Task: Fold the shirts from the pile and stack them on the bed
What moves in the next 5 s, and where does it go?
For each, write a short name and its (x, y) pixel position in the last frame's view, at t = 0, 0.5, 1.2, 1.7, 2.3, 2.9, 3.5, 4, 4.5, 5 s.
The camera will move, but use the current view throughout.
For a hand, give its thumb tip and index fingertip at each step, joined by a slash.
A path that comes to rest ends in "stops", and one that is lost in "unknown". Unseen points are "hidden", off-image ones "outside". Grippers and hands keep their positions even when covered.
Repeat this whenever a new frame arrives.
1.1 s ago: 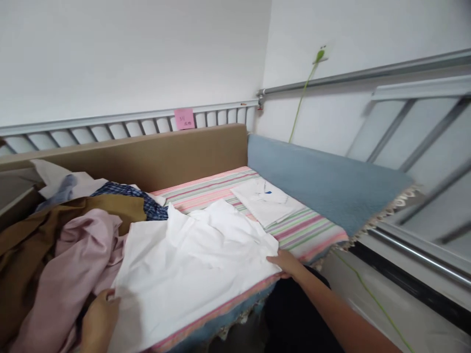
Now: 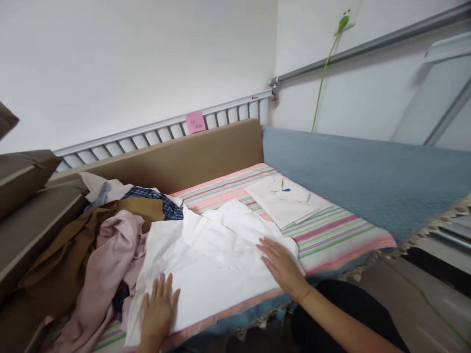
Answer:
plain white shirt: (210, 265) (215, 257) (209, 265) (210, 266) (216, 259) (209, 268) (211, 267) (218, 263) (213, 252) (207, 248)
left hand: (174, 291)/(170, 276) (196, 219)/(200, 217) (154, 247)/(155, 245) (146, 244)/(153, 243) (138, 331)/(139, 330) (149, 319)/(137, 311) (184, 307)/(184, 287) (164, 236)/(168, 229) (165, 222)/(165, 226) (158, 211)/(161, 214)
right hand: (262, 261)/(254, 247) (274, 252)/(269, 241) (274, 258)/(270, 240) (274, 259)/(275, 260) (284, 267)/(279, 267) (258, 289)/(248, 269) (265, 287)/(256, 264) (243, 205)/(240, 202) (197, 215)/(199, 212) (203, 159)/(208, 160)

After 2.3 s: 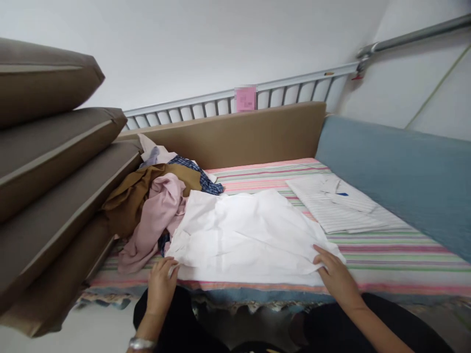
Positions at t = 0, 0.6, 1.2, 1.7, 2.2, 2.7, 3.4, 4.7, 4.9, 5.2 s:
plain white shirt: (249, 236) (239, 241) (241, 241) (248, 240) (242, 230) (241, 224) (244, 219) (244, 247) (252, 252) (252, 250)
left hand: (178, 266)/(178, 266) (184, 262)/(174, 253) (212, 264)/(213, 249) (202, 203)/(204, 198) (202, 191)/(202, 195) (200, 180)/(202, 183) (195, 187)/(199, 190) (196, 245)/(197, 246) (185, 229)/(184, 229) unknown
right hand: (321, 266)/(314, 265) (287, 275)/(280, 255) (296, 276)/(289, 254) (284, 194)/(281, 191) (230, 193)/(231, 191) (252, 138)/(256, 140) (289, 106)/(300, 112) (276, 209)/(275, 201) (282, 219)/(282, 209) (284, 221)/(285, 211)

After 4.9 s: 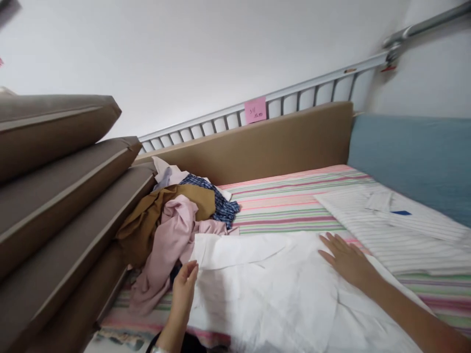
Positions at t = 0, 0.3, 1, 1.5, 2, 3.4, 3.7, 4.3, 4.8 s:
plain white shirt: (283, 292) (284, 290) (282, 289) (276, 286) (279, 291) (263, 298) (270, 293) (269, 287) (295, 291)
right hand: (319, 249)/(318, 234) (323, 253)/(322, 237) (324, 249)/(322, 236) (333, 245)/(328, 242) (314, 247)/(311, 234) (388, 341)/(367, 319) (379, 329)/(360, 310) (299, 262)/(296, 247) (274, 275)/(269, 259)

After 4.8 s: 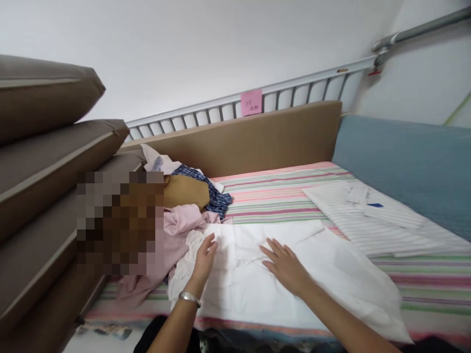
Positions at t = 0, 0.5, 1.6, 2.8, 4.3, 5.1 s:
plain white shirt: (283, 275) (281, 271) (284, 276) (273, 274) (325, 274) (328, 277)
left hand: (218, 242)/(217, 233) (156, 231)/(160, 224) (177, 284)/(167, 285) (193, 248)/(190, 251) (300, 274)/(297, 255) (284, 267)/(280, 271)
right hand: (264, 262)/(260, 247) (264, 261)/(260, 247) (248, 267)/(244, 249) (240, 280)/(237, 259) (362, 256)/(350, 243) (363, 261)/(363, 262)

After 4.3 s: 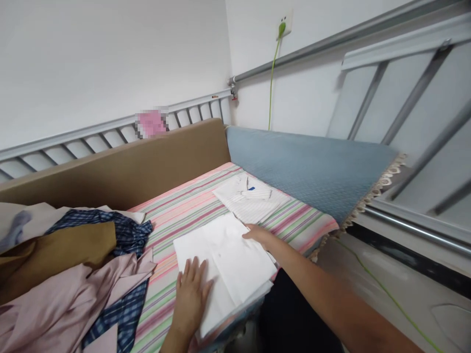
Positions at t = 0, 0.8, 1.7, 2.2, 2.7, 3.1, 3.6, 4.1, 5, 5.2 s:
plain white shirt: (224, 267) (228, 268) (190, 292) (194, 291) (198, 286) (197, 289) (196, 287) stops
left hand: (207, 280)/(205, 261) (193, 282)/(195, 286) (133, 303)/(140, 306) (135, 294)/(140, 295) (127, 296)/(138, 299) (136, 294)/(135, 302) (133, 299)/(136, 308) (156, 331)/(162, 347) (177, 338)/outside (177, 335)/outside
right hand: (243, 237)/(237, 229) (246, 239)/(248, 239) (219, 243)/(221, 244) (207, 231)/(211, 240) (205, 236)/(210, 241) (210, 235)/(214, 242) (211, 238)/(215, 242) (223, 239)/(225, 245) (222, 242)/(225, 248) (224, 244)/(226, 248)

